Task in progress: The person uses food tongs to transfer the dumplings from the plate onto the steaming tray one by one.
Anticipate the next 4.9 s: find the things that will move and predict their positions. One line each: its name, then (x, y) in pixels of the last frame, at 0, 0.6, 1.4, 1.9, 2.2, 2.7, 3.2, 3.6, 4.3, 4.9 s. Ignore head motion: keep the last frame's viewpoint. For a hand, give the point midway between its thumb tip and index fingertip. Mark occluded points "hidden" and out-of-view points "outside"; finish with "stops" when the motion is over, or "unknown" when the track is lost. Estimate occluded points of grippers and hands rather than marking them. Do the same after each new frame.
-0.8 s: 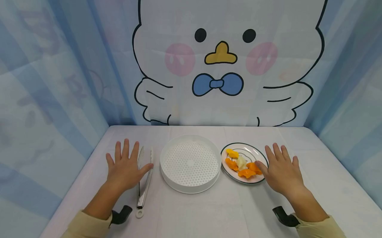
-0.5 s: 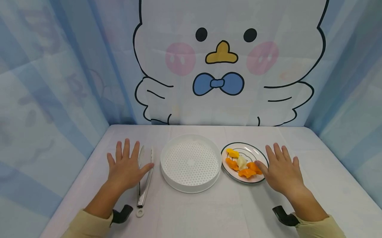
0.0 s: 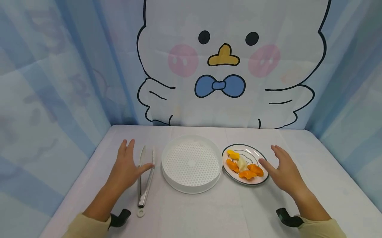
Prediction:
metal food tongs: (146, 178) (146, 178) (140, 175) (139, 174) (137, 166) (136, 159) (151, 155) (167, 152) (191, 157) (206, 159)
left hand: (144, 152) (144, 168) (141, 172) (141, 172) (139, 167) (140, 159) (150, 156) (164, 154) (188, 158) (203, 160)
right hand: (265, 152) (267, 163) (264, 169) (264, 169) (264, 169) (264, 169) (264, 169) (264, 170) (266, 167) (266, 166)

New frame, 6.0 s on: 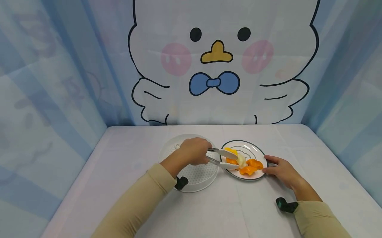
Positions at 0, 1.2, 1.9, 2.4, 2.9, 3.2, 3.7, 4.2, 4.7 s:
metal food tongs: (214, 156) (200, 146) (170, 144) (167, 145) (179, 144) (191, 145) (204, 145) (210, 146) (214, 147)
orange dumpling: (232, 161) (225, 149) (194, 141) (194, 144) stops
left hand: (209, 156) (196, 147) (168, 145) (165, 146) (177, 145) (189, 146) (203, 145) (207, 145) (210, 147)

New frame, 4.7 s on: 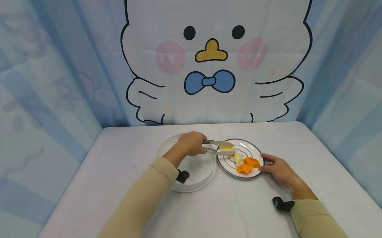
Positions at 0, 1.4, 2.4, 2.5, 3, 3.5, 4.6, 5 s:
metal food tongs: (210, 146) (181, 140) (177, 145) (178, 145) (189, 146) (208, 151) (215, 153) (215, 153)
yellow dumpling: (227, 149) (203, 138) (196, 144) (196, 148) stops
left hand: (206, 146) (178, 141) (175, 146) (175, 146) (188, 147) (205, 152) (211, 154) (210, 152)

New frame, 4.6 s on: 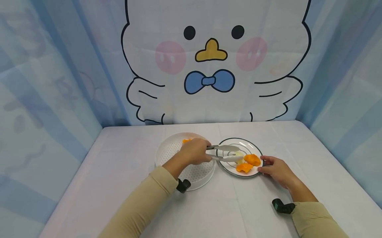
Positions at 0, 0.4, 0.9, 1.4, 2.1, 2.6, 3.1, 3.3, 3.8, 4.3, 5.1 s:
metal food tongs: (215, 152) (215, 152) (217, 154) (203, 142) (177, 144) (178, 151) (180, 150) (183, 148) (203, 156) (216, 164) (218, 163)
pale white dumpling: (240, 156) (240, 156) (240, 156) (229, 142) (202, 144) (204, 151) stops
left hand: (211, 153) (210, 151) (213, 154) (199, 144) (173, 146) (176, 151) (178, 151) (181, 149) (200, 157) (211, 165) (213, 164)

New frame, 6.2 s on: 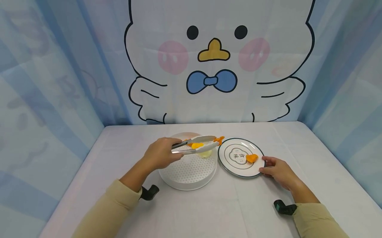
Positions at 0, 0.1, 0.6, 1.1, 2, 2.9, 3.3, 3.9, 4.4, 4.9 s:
metal food tongs: (187, 147) (184, 147) (177, 156) (178, 160) (170, 158) (173, 157) (182, 153) (207, 148) (222, 153) (230, 156)
orange dumpling: (219, 140) (216, 141) (209, 152) (204, 165) (198, 163) stops
left hand: (185, 148) (182, 149) (174, 156) (174, 161) (166, 159) (170, 158) (180, 154) (204, 150) (218, 154) (225, 155)

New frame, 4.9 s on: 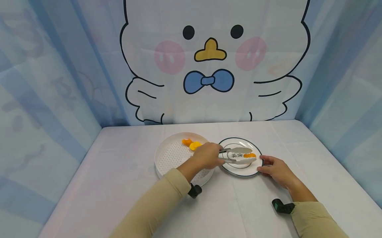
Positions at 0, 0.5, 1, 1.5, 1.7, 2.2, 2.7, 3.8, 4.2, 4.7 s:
metal food tongs: (227, 155) (228, 155) (229, 156) (220, 149) (209, 146) (180, 145) (164, 152) (163, 157) (163, 157) (164, 153)
orange dumpling: (250, 156) (250, 156) (250, 155) (242, 146) (232, 142) (205, 138) (190, 142) (189, 152) (188, 155) (188, 158)
left hand: (223, 155) (225, 156) (224, 156) (215, 150) (205, 150) (178, 148) (161, 153) (160, 159) (160, 158) (162, 154)

